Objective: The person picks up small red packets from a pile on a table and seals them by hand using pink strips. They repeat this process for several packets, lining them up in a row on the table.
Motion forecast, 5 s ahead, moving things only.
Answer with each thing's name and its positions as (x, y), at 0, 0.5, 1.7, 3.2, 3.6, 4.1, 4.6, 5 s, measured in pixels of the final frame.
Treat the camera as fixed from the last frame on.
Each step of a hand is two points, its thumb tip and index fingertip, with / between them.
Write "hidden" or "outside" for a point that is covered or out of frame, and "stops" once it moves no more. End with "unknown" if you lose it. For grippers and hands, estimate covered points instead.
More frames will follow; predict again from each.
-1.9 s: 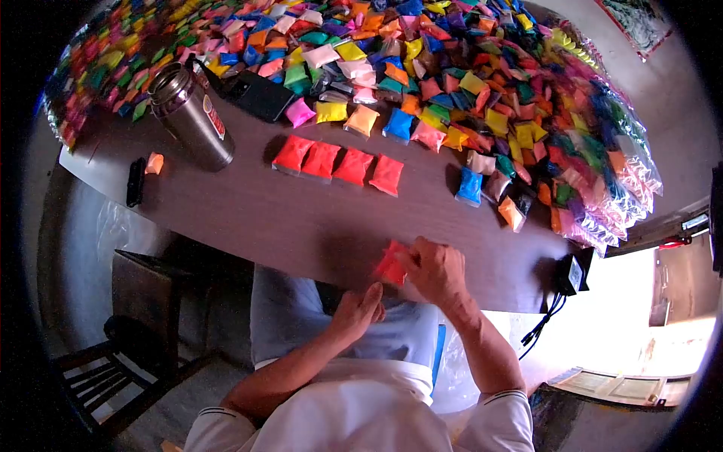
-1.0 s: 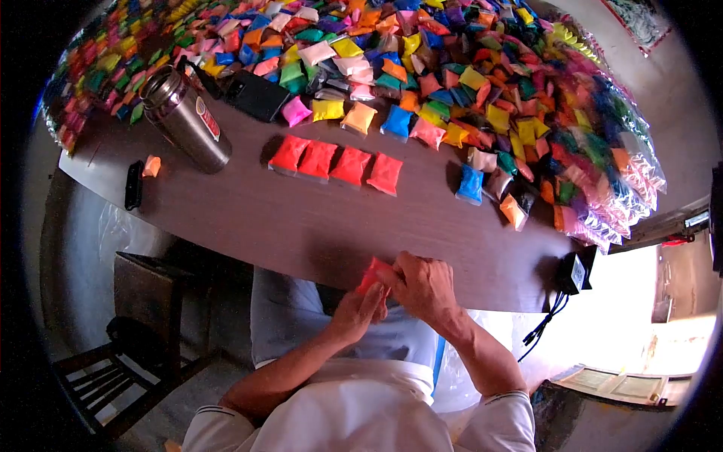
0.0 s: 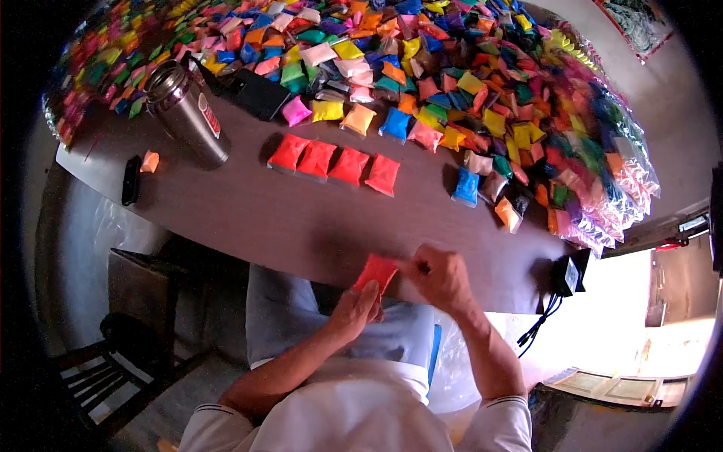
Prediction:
small red packet: (375, 276) (376, 275) (410, 239) (408, 173) (404, 166) (404, 166) (404, 166) (409, 169)
small red packet: (288, 153) (288, 153) (288, 153) (288, 153) (288, 153) (272, 147) stops
small red packet: (316, 159) (316, 159) (316, 159) (316, 159) (316, 159) (300, 151) stops
small red packet: (349, 167) (349, 167) (349, 167) (349, 167) (349, 167) (349, 167) (338, 165) (322, 160)
small red packet: (382, 175) (382, 175) (382, 175) (382, 175) (382, 175) (382, 175) (366, 168) (350, 167)
pink strip: (400, 263) (398, 266) (422, 223) (408, 176) (347, 172) (265, 169) (338, 185) (378, 178)
left hand: (373, 284)/(374, 305) (376, 286)/(376, 307) (371, 290)/(356, 315) (323, 237)/(313, 252) (323, 238)/(312, 254) stops
right hand: (404, 266)/(419, 269) (400, 263)/(415, 269) (423, 231)/(428, 231) (403, 183)/(415, 175) (367, 177)/(370, 171) (281, 176)/(286, 167) (349, 197)/(355, 189) (387, 193)/(394, 183)

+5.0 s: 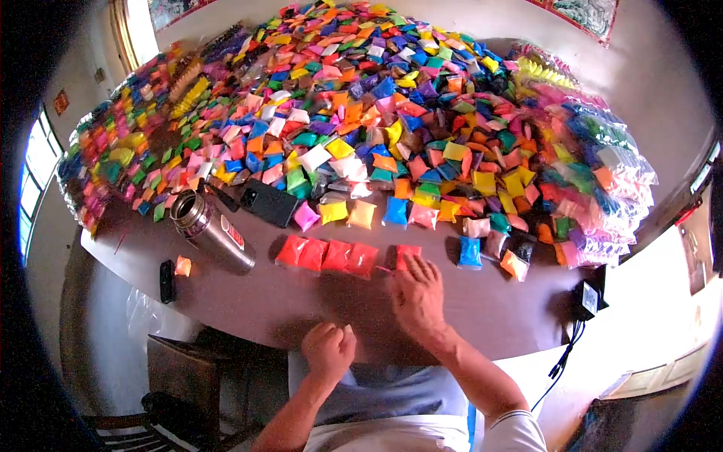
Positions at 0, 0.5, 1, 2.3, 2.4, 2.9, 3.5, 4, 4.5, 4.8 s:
small red packet: (408, 258) (392, 262) stops
small red packet: hidden hidden hidden (410, 106) (409, 108) (415, 246) (385, 346) (389, 342) (383, 349) (384, 347)
pink strip: (384, 270) (395, 271) (468, 258) (425, 104) (424, 105) (450, 235) (413, 332) (426, 324) (401, 338) (409, 333)
small blue packet: (470, 252) (470, 252) (470, 245) hidden hidden (468, 235) stops
left hand: (350, 330)/(342, 343) (351, 328)/(343, 340) (343, 309)/(331, 324) (322, 304)/(319, 307) (324, 303)/(320, 305) (328, 295)/(320, 307) (364, 360)/(369, 379) (377, 358)/(391, 380) (382, 356)/(396, 376) (385, 357)/(398, 379)
right hand: (394, 281)/(399, 271) (401, 280)/(404, 273) (474, 265)/(477, 262) (414, 108)/(419, 116) (412, 111)/(417, 119) (429, 250)/(429, 245) (405, 345)/(404, 338) (417, 335)/(418, 318) (403, 343)/(403, 336) (419, 337)/(424, 334)

